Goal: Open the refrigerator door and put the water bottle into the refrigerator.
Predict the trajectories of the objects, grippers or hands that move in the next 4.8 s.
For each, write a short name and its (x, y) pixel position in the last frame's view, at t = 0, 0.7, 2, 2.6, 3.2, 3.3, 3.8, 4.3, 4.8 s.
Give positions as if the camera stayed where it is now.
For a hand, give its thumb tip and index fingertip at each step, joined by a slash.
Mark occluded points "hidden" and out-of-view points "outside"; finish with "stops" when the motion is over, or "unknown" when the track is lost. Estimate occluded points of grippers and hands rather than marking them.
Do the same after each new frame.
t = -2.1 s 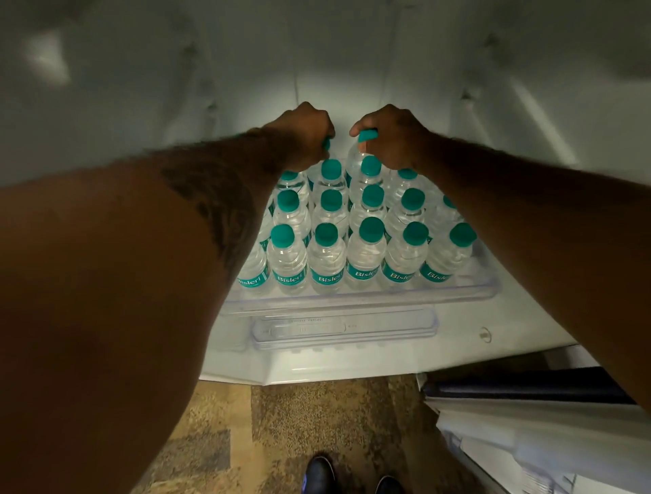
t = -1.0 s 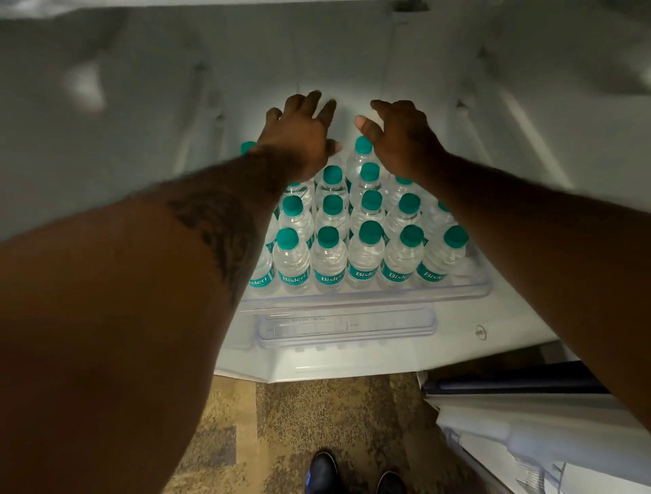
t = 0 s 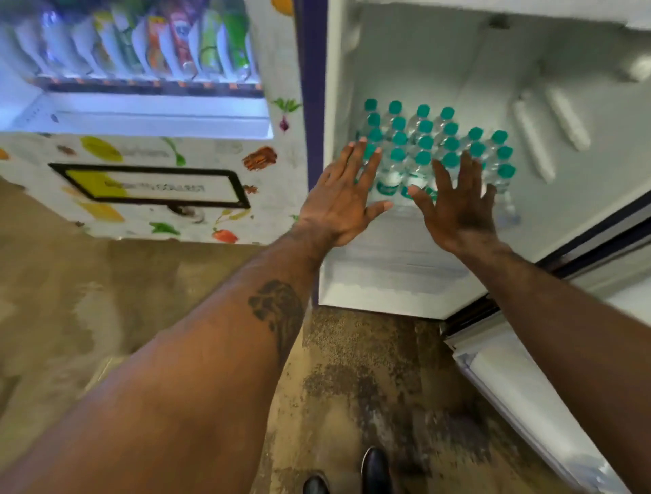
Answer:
small water bottle with teal cap: hidden hidden outside (211, 365) (448, 200) (473, 183) (504, 104) (514, 80) (474, 117)
left hand: (389, 200)/(375, 149) (210, 418)/(186, 381) outside/(200, 486) (233, 384)/(215, 357) (450, 240)/(428, 201) (473, 220)/(453, 182) (473, 143)/(463, 103) (453, 143)/(436, 118) (449, 145)/(435, 120)
right hand: (414, 186)/(439, 161) (243, 402)/(258, 361) outside/(194, 489) (206, 355)/(195, 338) (444, 174)/(446, 169) (472, 151)/(475, 153) (518, 67)/(518, 72) (530, 48)/(543, 43) (473, 98)/(479, 97)

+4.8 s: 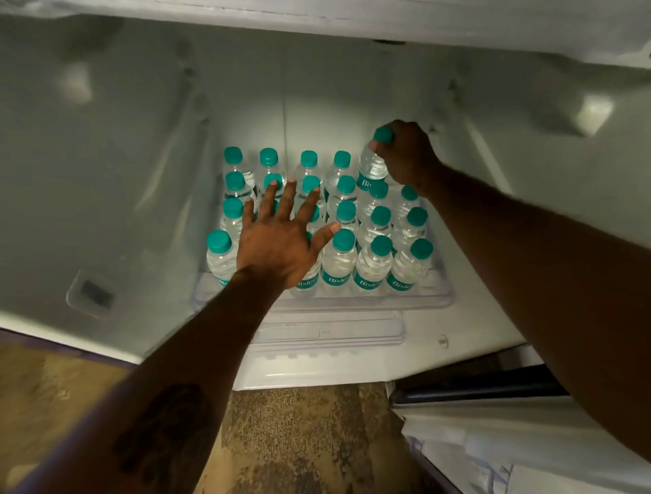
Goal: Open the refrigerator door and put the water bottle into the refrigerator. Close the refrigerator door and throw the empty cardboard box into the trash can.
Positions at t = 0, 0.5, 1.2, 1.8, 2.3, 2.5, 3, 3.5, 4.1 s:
left hand: (334, 224)/(315, 182) (335, 224)/(315, 181) (335, 224)/(310, 180) (341, 242)/(301, 165) unknown
right hand: (369, 141)/(379, 136) (363, 170)/(377, 162) (373, 149)/(389, 141) (372, 212)/(400, 162) unknown

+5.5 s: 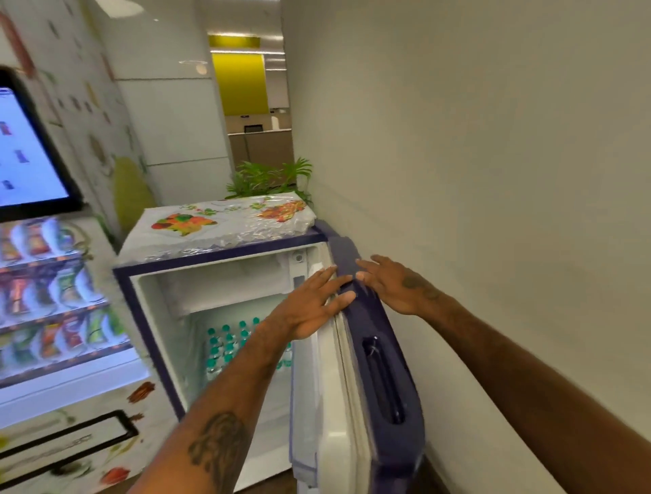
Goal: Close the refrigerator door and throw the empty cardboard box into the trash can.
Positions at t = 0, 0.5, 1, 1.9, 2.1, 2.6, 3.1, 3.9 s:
purple refrigerator door: (356, 392) (266, 389) (265, 360) (269, 357) (269, 357) (284, 367) stops
left hand: (352, 295)/(349, 275) (237, 301)/(232, 279) (181, 274)/(162, 259) (177, 263)/(166, 247) (177, 263)/(166, 246) (174, 289)/(157, 262) (116, 383)/(91, 331) outside
right hand: (358, 275)/(357, 265) (255, 272)/(258, 257) (216, 265)/(228, 246) (211, 257)/(225, 241) (211, 256)/(225, 241) (214, 281)/(231, 255) (188, 346)/(213, 300) outside

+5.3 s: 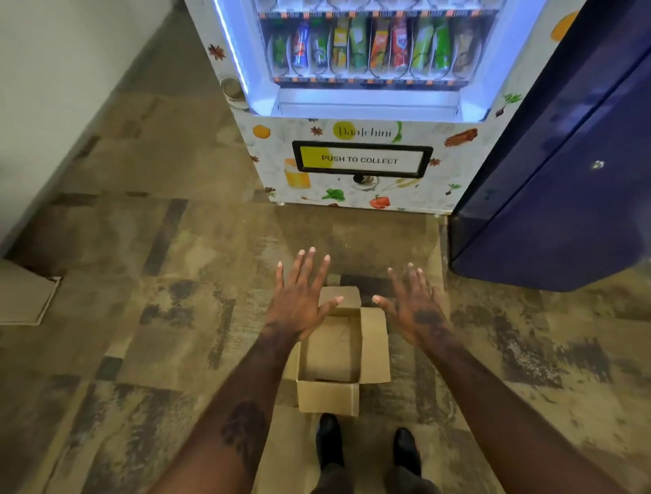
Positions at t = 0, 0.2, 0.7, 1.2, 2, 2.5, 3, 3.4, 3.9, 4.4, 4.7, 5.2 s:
empty brown cardboard box: (334, 349) (334, 349) (334, 349) (332, 342) (352, 310) (394, 252) (490, 237) outside outside hidden hidden hidden
left hand: (340, 294)/(325, 253) (328, 308)/(318, 275) (317, 338)/(308, 318) (310, 342)/(298, 322) (317, 322)/(316, 303) (363, 264)/(357, 240) (432, 248)/(428, 215) (577, 278)/(573, 234) outside outside unknown
right hand: (379, 295)/(394, 266) (364, 312)/(379, 290) (354, 341)/(365, 328) (357, 350)/(372, 332) (386, 308)/(401, 291) (437, 244)/(466, 214) (574, 234)/(633, 189) outside unknown

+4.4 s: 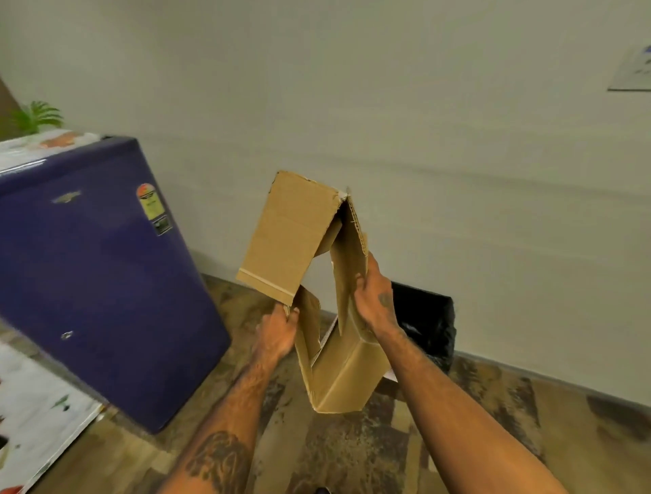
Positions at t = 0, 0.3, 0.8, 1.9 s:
empty brown cardboard box: (320, 290) (372, 253) (421, 235) (402, 295)
left hand: (297, 308)/(289, 310) (352, 267)/(344, 274) (405, 247)/(398, 259) (385, 318)/(386, 313)
right hand: (359, 272)/(369, 248) (411, 245)/(421, 228) (455, 237)/(466, 221) (419, 308)/(424, 301)

